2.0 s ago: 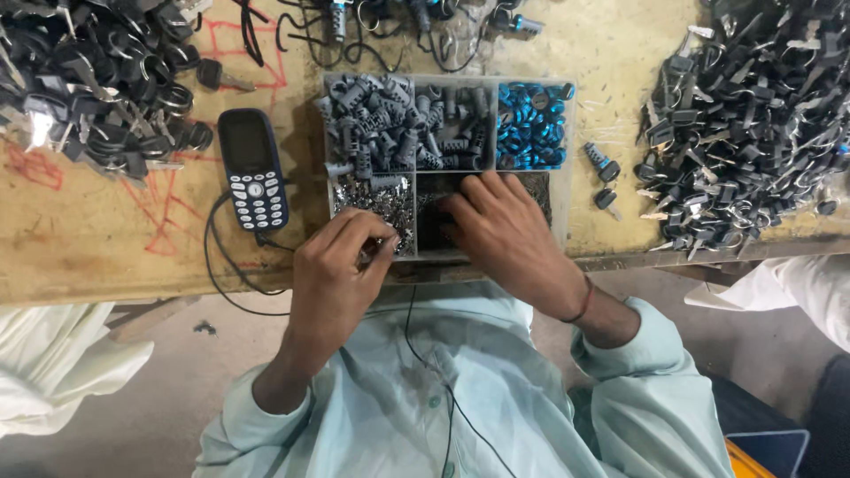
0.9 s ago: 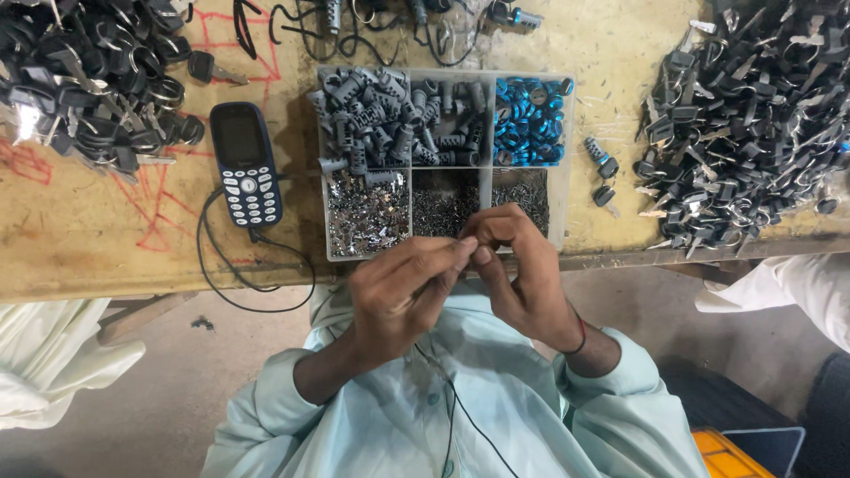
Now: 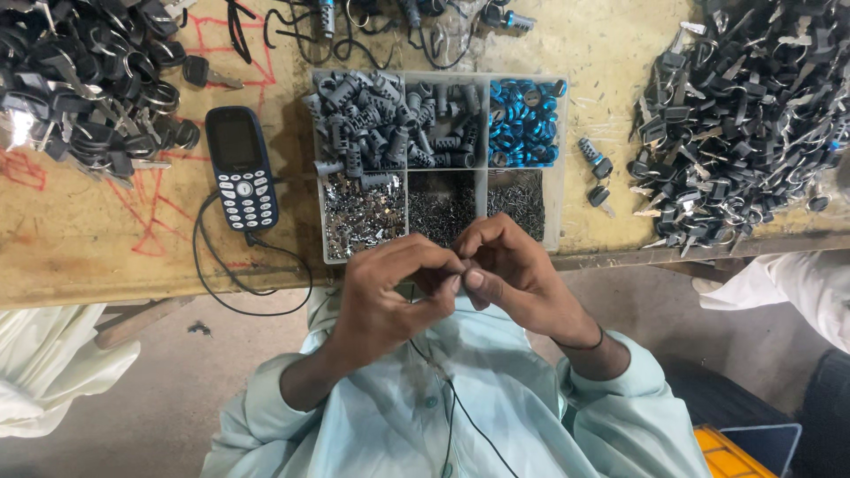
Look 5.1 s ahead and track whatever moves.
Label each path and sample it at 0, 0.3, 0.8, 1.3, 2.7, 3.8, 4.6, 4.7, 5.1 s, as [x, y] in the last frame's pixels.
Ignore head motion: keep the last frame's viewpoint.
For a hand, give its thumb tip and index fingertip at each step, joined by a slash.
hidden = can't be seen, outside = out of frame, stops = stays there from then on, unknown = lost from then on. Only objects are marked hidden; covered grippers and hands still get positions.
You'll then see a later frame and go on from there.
left hand: [453, 282]/[454, 268] [455, 286]/[457, 275] [457, 265]/[457, 259] [454, 259]/[452, 251] [454, 271]/[453, 263] [434, 263]/[433, 259] [439, 263]/[440, 260] [446, 265]/[444, 261] [449, 268]/[440, 267]
right hand: [473, 277]/[471, 254] [478, 284]/[477, 263] [530, 231]/[538, 223] [528, 215]/[536, 204] [473, 258]/[473, 260] [474, 150]/[467, 134] [464, 256]/[463, 227] [461, 258]/[464, 229] [473, 255]/[456, 238]

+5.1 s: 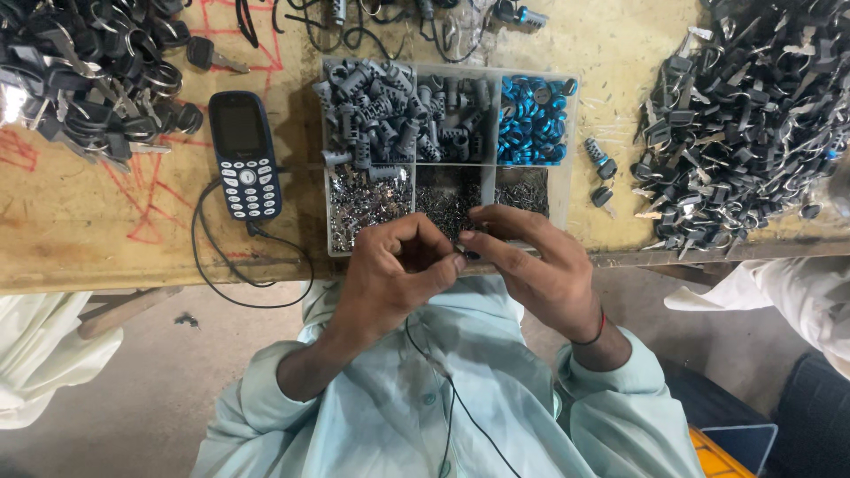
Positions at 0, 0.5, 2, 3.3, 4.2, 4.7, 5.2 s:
black-headed key: [603, 198] [603, 198] [603, 198] [539, 237] hidden hidden hidden
grey lock cylinder: [469, 252] [475, 241] [483, 248] [504, 251] hidden hidden hidden
left hand: [458, 263]/[448, 261] [474, 261]/[466, 236] [473, 272]/[481, 256] [481, 265]/[499, 245] [412, 246]/[406, 234] [391, 233]/[382, 228] [386, 238]/[378, 230]
right hand: [483, 250]/[469, 233] [476, 249]/[477, 225] [512, 245]/[512, 235] [525, 255]/[574, 237] [499, 238]/[509, 217] [463, 237]/[466, 229] [447, 228]/[462, 220]

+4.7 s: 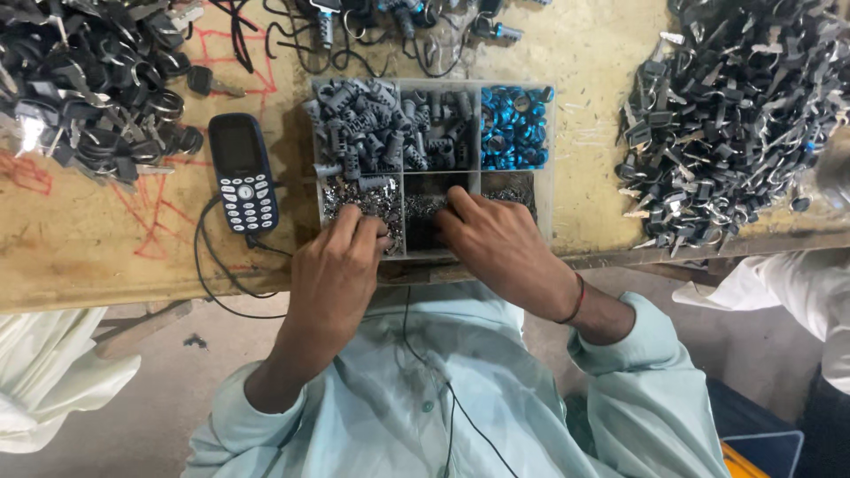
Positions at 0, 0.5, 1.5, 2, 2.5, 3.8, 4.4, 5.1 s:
left hand: [385, 240]/[377, 236] [380, 244]/[371, 236] [425, 248]/[420, 229] [451, 247]/[454, 235] [449, 247]/[453, 233] [453, 248]/[451, 242] [460, 250]/[466, 244] [447, 272]/[452, 264]
right hand: [455, 241]/[458, 233] [440, 232]/[453, 224] [459, 239]/[455, 239] [471, 233]/[461, 235] [471, 234]/[459, 239] [511, 210]/[513, 204] [475, 261]/[483, 250] [469, 272]/[463, 264]

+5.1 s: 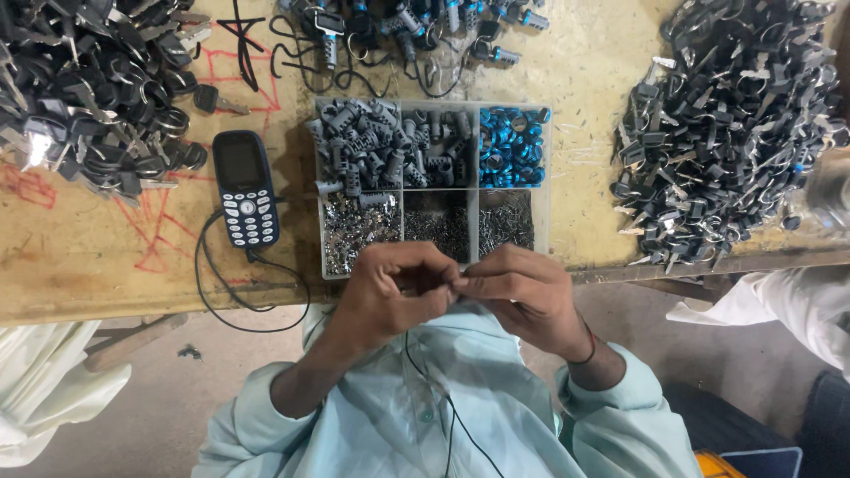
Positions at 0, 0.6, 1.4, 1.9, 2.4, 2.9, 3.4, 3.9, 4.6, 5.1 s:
grey lock cylinder: hidden hidden [458, 260] [457, 275] [468, 271] [468, 271] [471, 259] [462, 280] [445, 251] [439, 252]
blue lock cap: hidden hidden hidden hidden hidden [526, 190] [488, 260] [471, 277] [458, 251] [452, 252]
left hand: [449, 293]/[454, 285] [437, 278]/[442, 274] [451, 279]/[445, 275] [451, 284]/[441, 283] [464, 280]/[465, 263] [460, 275]/[461, 264] [455, 287]/[465, 271] [467, 291]/[470, 257] [454, 264]/[455, 238] [450, 268]/[447, 242]
right hand: [470, 293]/[465, 286] [459, 180]/[439, 157] [474, 264]/[461, 250] [485, 277]/[460, 264] [468, 305]/[459, 257] [527, 195]/[522, 175] [493, 276]/[487, 252] [479, 278]/[471, 249] [625, 158]/[649, 140] [617, 176]/[638, 147]

